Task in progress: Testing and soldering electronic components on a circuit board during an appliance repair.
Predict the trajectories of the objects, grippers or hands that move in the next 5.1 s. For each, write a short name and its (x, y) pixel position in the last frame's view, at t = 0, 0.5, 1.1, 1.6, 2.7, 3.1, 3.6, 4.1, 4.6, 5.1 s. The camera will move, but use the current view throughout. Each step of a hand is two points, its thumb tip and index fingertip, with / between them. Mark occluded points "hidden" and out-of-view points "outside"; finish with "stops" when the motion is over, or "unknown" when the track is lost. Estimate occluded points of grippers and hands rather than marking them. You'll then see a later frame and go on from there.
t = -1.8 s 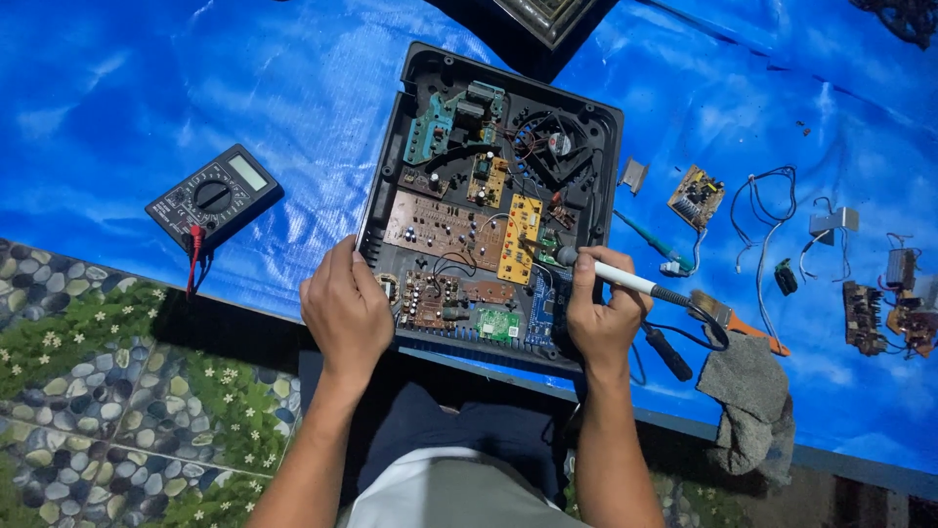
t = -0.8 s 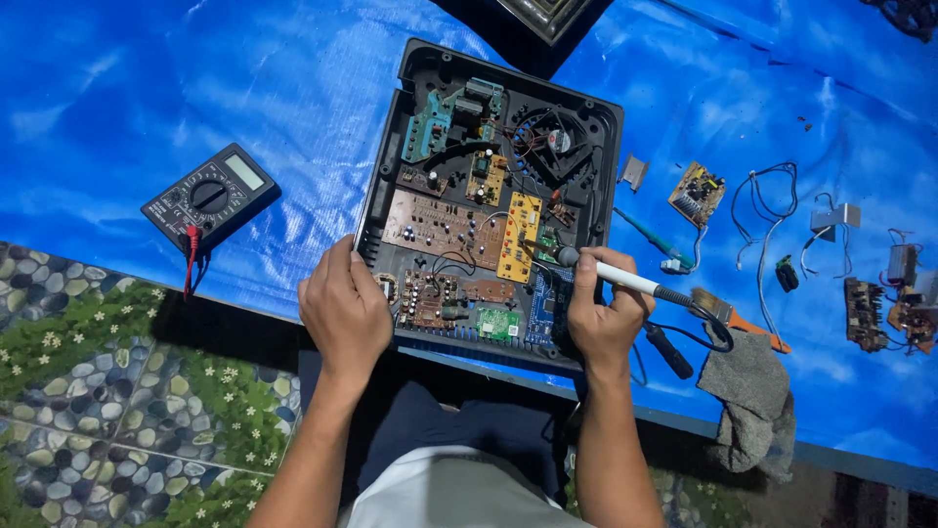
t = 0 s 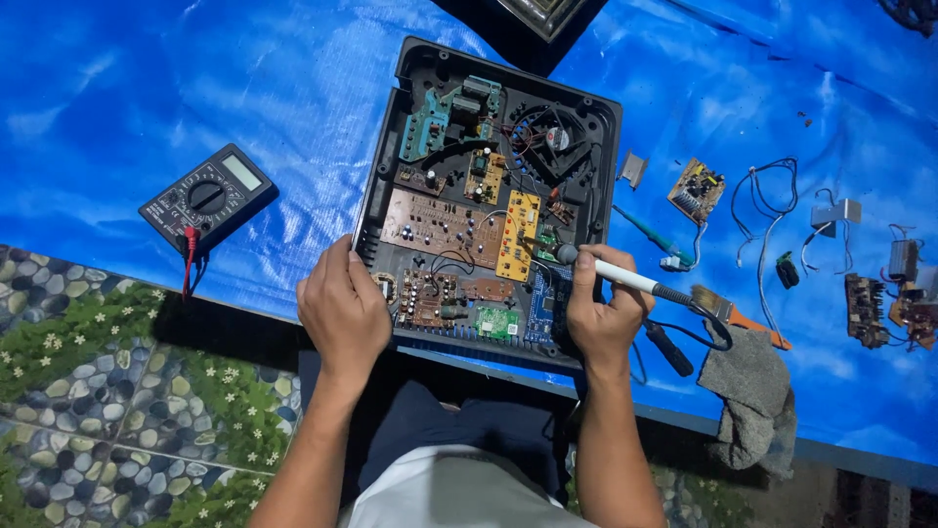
right hand: (589, 249)/(580, 244) (590, 250)/(582, 245) (591, 250)/(583, 244) (591, 249)/(582, 244) (597, 255)/(586, 252) (601, 262)/(588, 265) stops

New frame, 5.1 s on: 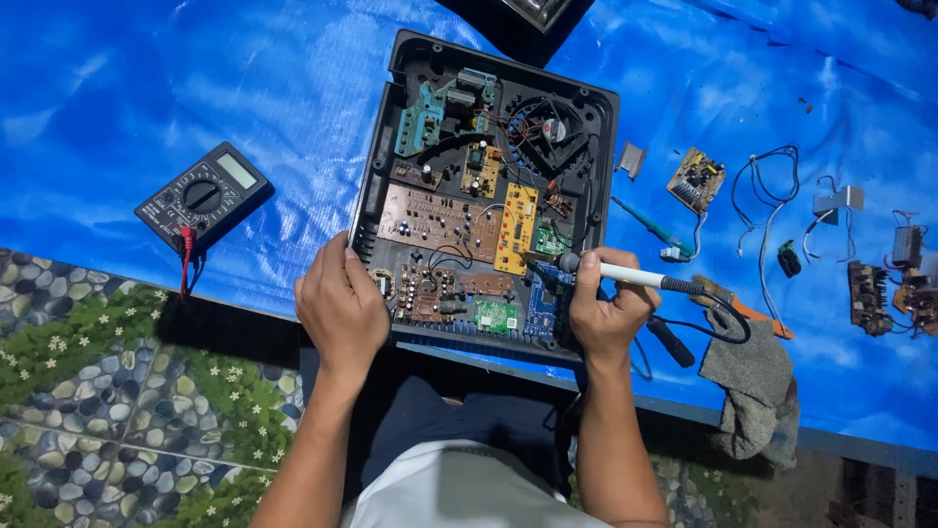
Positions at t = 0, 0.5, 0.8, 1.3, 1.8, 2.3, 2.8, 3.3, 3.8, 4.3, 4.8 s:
white-handled soldering iron: (608, 270) (608, 270) (609, 271) (608, 271) (609, 272) (609, 271) (608, 272) (610, 271) (597, 279) (564, 275) (560, 275)
right hand: (601, 251)/(586, 256) (599, 252)/(586, 256) (600, 252)/(587, 256) (600, 252)/(585, 256) (600, 252)/(585, 255) (602, 251)/(585, 255) (600, 251)/(585, 256) (601, 251)/(585, 257) (582, 257)/(570, 261) (545, 258)/(539, 258) (540, 259)/(534, 257)

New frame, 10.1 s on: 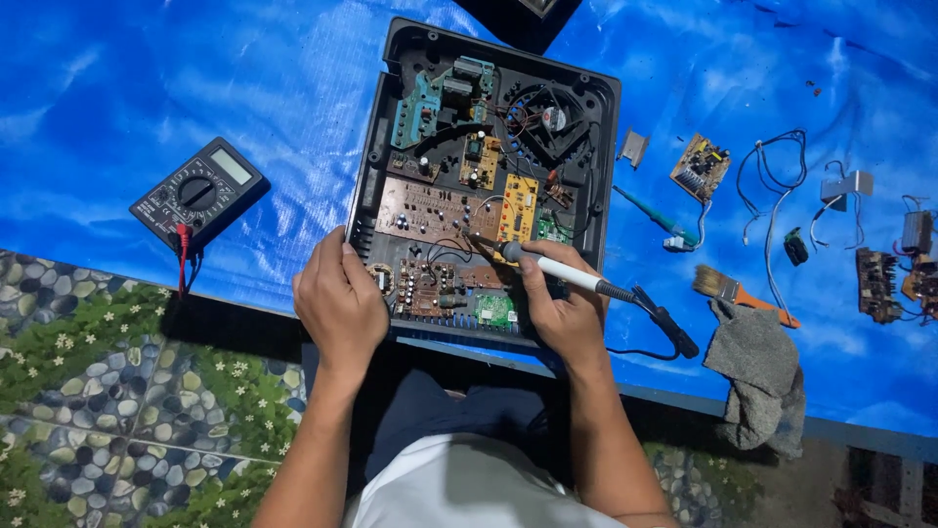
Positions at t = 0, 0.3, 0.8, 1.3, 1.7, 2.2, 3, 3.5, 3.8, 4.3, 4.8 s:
white-handled soldering iron: (547, 265) (548, 264) (548, 265) (548, 264) (548, 264) (547, 266) (548, 265) (558, 272) (558, 290) (528, 300) (528, 301)
right hand: (523, 253)/(523, 244) (525, 252)/(523, 244) (524, 253)/(524, 245) (525, 253)/(524, 244) (526, 254)/(524, 246) (525, 254)/(524, 245) (525, 254)/(524, 245) (537, 255)/(536, 246) (538, 275)/(531, 269) (502, 291)/(501, 282) (504, 291)/(500, 282)

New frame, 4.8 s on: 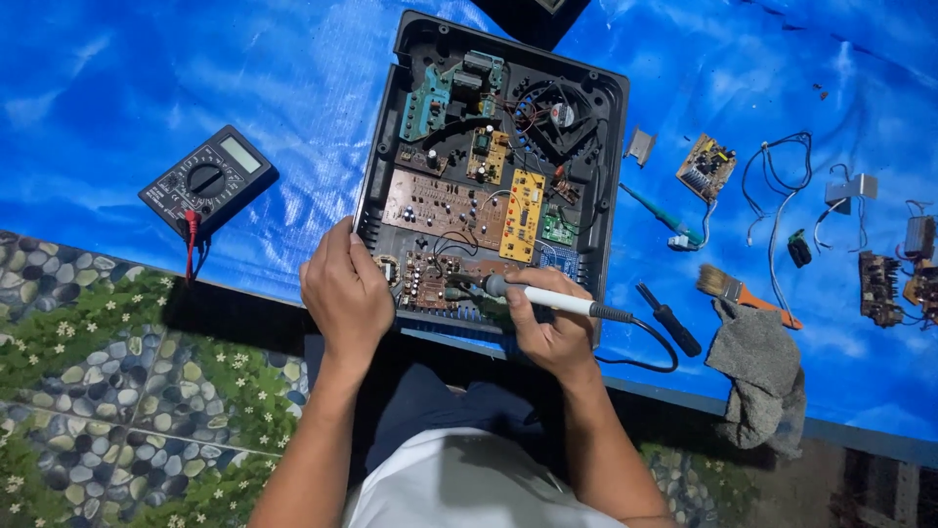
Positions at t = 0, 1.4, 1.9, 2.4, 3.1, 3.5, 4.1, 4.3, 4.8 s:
white-handled soldering iron: (533, 295) (519, 297) (519, 297) (520, 297) (520, 296) (520, 295) (520, 295) (520, 296) (587, 298)
right hand: (510, 285)/(506, 276) (492, 289)/(490, 280) (492, 289)/(492, 278) (494, 287)/(491, 279) (494, 284)/(492, 276) (495, 286)/(492, 275) (495, 286)/(494, 273) (495, 287)/(494, 275) (567, 285)/(560, 280)

